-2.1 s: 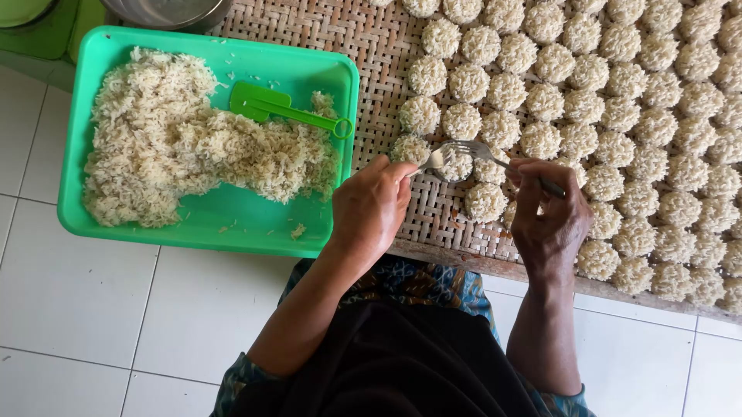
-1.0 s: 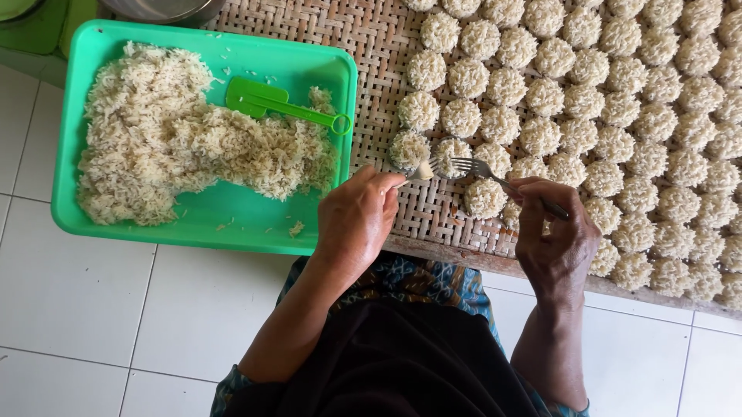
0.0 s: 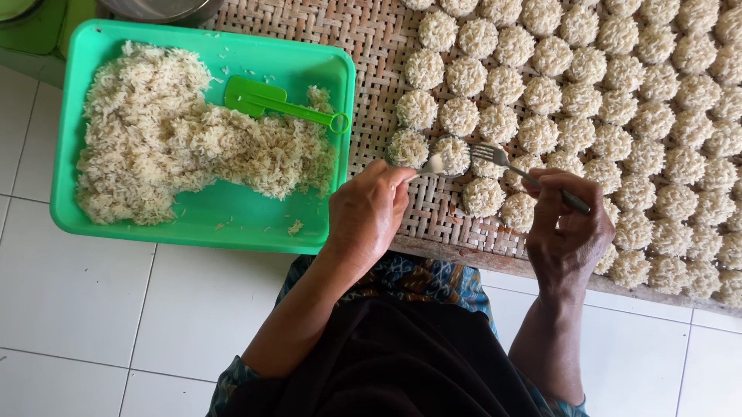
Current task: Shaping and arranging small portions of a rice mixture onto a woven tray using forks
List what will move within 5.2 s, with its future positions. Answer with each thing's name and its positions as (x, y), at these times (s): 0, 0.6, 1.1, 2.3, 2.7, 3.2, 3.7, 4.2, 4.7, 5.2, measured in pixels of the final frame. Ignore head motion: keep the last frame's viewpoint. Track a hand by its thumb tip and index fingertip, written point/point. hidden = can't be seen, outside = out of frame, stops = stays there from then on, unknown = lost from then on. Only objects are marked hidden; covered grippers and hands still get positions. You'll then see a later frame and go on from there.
metal fork: (419, 173) (391, 169) (375, 177) (366, 168) (375, 176) (384, 177) (366, 170) (370, 174) (372, 177) (363, 167)
metal fork: (524, 175) (508, 171) (475, 166) (457, 162) (461, 164) (483, 165) (480, 174) (465, 172) (445, 177) (453, 163)
left hand: (399, 183)/(402, 173) (371, 183)/(381, 172) (359, 195)/(367, 179) (349, 188)/(359, 172) (354, 195)/(364, 179) (367, 193)/(376, 179) (346, 190)/(355, 173) (354, 193)/(362, 178) (355, 196)/(365, 181) (348, 184)/(356, 170)
right hand: (543, 181)/(551, 182) (537, 173)/(527, 176) (501, 170)/(491, 169) (482, 165)/(473, 161) (489, 163)/(481, 166) (504, 165)/(494, 164) (506, 178)/(494, 176) (489, 173)/(482, 177) (468, 185)/(454, 181) (480, 170)/(467, 169)

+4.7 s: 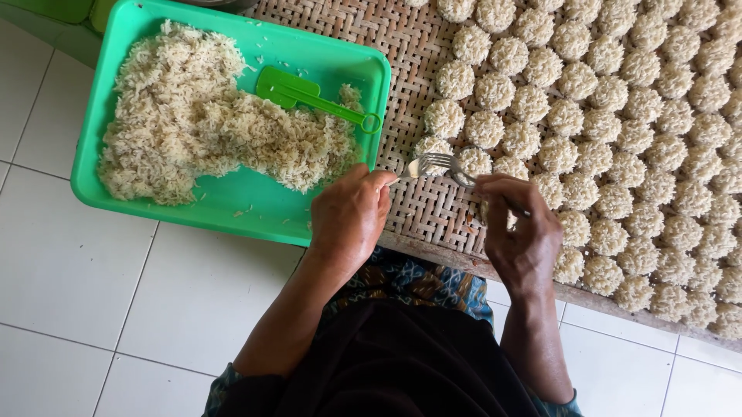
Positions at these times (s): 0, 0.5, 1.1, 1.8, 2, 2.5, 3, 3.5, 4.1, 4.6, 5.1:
metal fork: (399, 176) (390, 166) (396, 167) (408, 174) (418, 177) (440, 187) (449, 185) (443, 177) (445, 188) (441, 178) (404, 151)
metal fork: (474, 182) (483, 170) (480, 171) (523, 174) (531, 179) (538, 198) (534, 198) (552, 188) (529, 199) (551, 197) (575, 182)
left hand: (380, 194)/(391, 179) (374, 182)/(382, 168) (376, 185)/(385, 170) (387, 188)/(397, 175) (400, 191)/(409, 177) (422, 197)/(432, 187) (428, 200)/(437, 189) (424, 193)/(433, 181) (426, 199)/(435, 188) (422, 191)/(431, 180) (381, 168)/(389, 151)
right hand: (496, 192)/(484, 187) (509, 179)/(497, 176) (505, 180)/(491, 175) (547, 178)/(538, 177) (557, 187)/(546, 184) (563, 207)/(550, 205) (558, 209)/(548, 206) (574, 196)/(566, 192) (549, 207)/(541, 209) (571, 205)/(565, 202) (590, 197)/(592, 192)

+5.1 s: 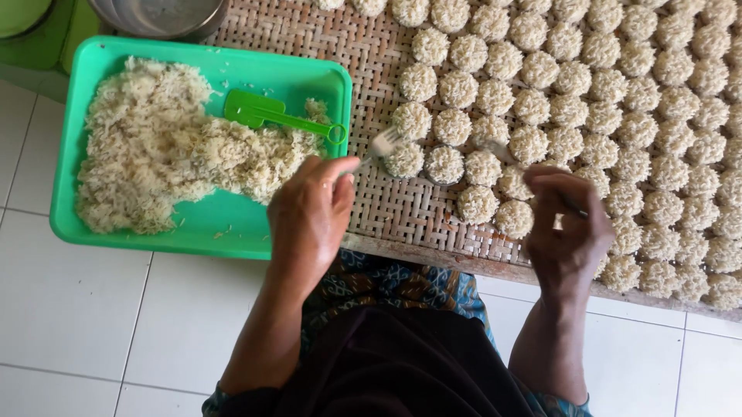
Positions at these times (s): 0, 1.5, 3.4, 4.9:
metal fork: (363, 161) outside hidden (303, 201)
metal fork: (527, 174) outside hidden (287, 221)
left hand: (343, 179)/(348, 162) outside/(70, 3) unknown
right hand: (544, 187)/(543, 182) outside (306, 246)/(264, 246) (435, 205)/(424, 205)

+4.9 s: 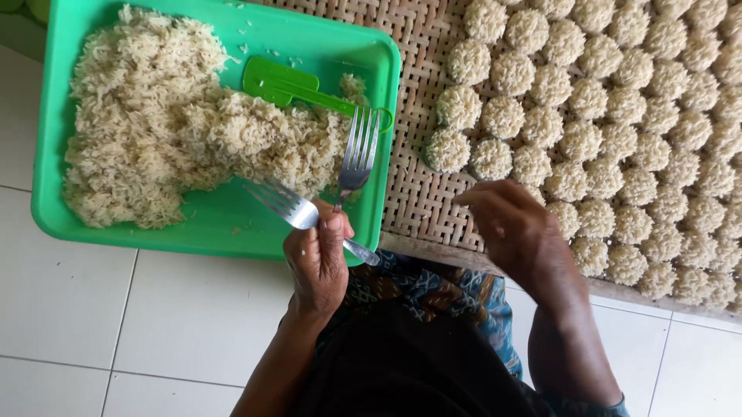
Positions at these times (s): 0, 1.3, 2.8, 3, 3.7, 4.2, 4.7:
metal ring mold: (490, 162) (496, 161) (482, 203) (485, 200) hidden hidden hidden
right hand: (475, 204)/(462, 203) (479, 177)/(508, 133) (466, 224)/(498, 183) (468, 219)/(504, 181) (436, 174)/(465, 130) (433, 157)/(460, 115) (439, 163)/(461, 117)

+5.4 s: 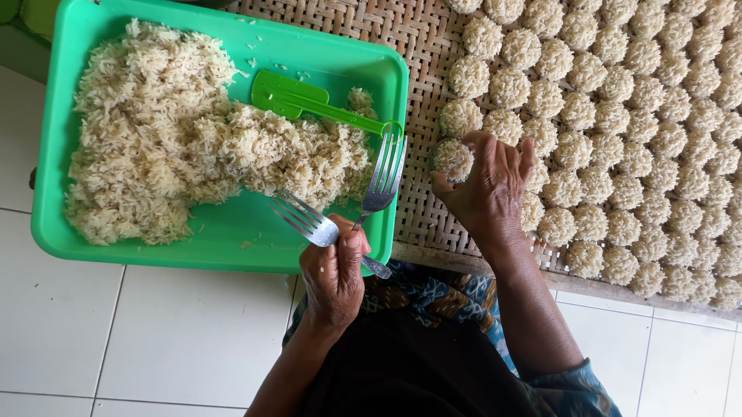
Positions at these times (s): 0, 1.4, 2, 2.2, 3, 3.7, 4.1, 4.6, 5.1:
metal fork: (359, 222) (233, 235) (247, 236) (242, 244) (207, 277) (175, 276) (198, 265) (192, 265) (225, 234)
metal fork: (341, 243) (225, 267) (239, 266) (235, 276) (209, 296) (183, 299) (201, 290) (194, 288) (222, 268)
green plastic spatula: (321, 109) (321, 109) (343, 63) (433, 59) (336, 159) (284, 165) (257, 212) stops
metal ring mold: (453, 163) (429, 196) stops
small clump of rice: hidden hidden hidden hidden hidden hidden (199, 80) (237, 84) (315, 83)
left hand: (349, 233)/(363, 253) (230, 259)/(266, 266) (246, 257)/(264, 255) (238, 265)/(262, 271) (197, 295)/(250, 288) (172, 291)/(235, 286) (204, 279)/(241, 281) (195, 278)/(233, 280) (217, 257)/(266, 264)
right hand: (438, 175)/(469, 138) (411, 176)/(403, 175) (395, 58)/(365, 49) (490, 47)/(440, 33) (346, 174)/(319, 162) (306, 174)/(281, 167) (210, 109)/(165, 62) (291, 111)/(264, 87) (306, 111)/(289, 77)

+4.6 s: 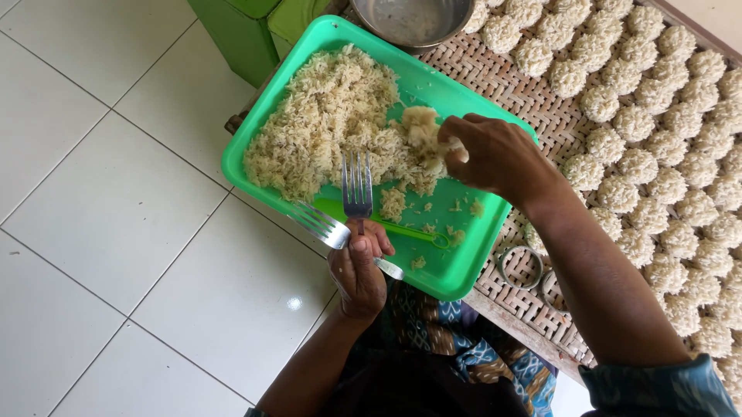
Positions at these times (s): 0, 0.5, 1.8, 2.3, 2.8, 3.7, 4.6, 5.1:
metal fork: (361, 228) (403, 213) (396, 209) (402, 212) (400, 212) stops
metal fork: (352, 246) (388, 236) (392, 240) (398, 238) (396, 237) (393, 235) (393, 234) (384, 234)
small clump of rice: (427, 130) (485, 147) (540, 220) (583, 287) (572, 288) (568, 287) (568, 287) hidden
left hand: (361, 237)/(378, 254) (396, 224)/(411, 249) (397, 228)/(408, 254) (404, 228)/(412, 248) (404, 226)/(411, 247) (401, 225)/(408, 246) (398, 225)/(405, 247) (395, 229)/(403, 246)
right hand: (455, 159)/(441, 138) (467, 162)/(466, 137) (564, 214)/(536, 185) (605, 297)/(574, 279) (581, 289)/(577, 280) (587, 300)/(579, 293) (576, 271)/(569, 264) (446, 167)/(484, 155)

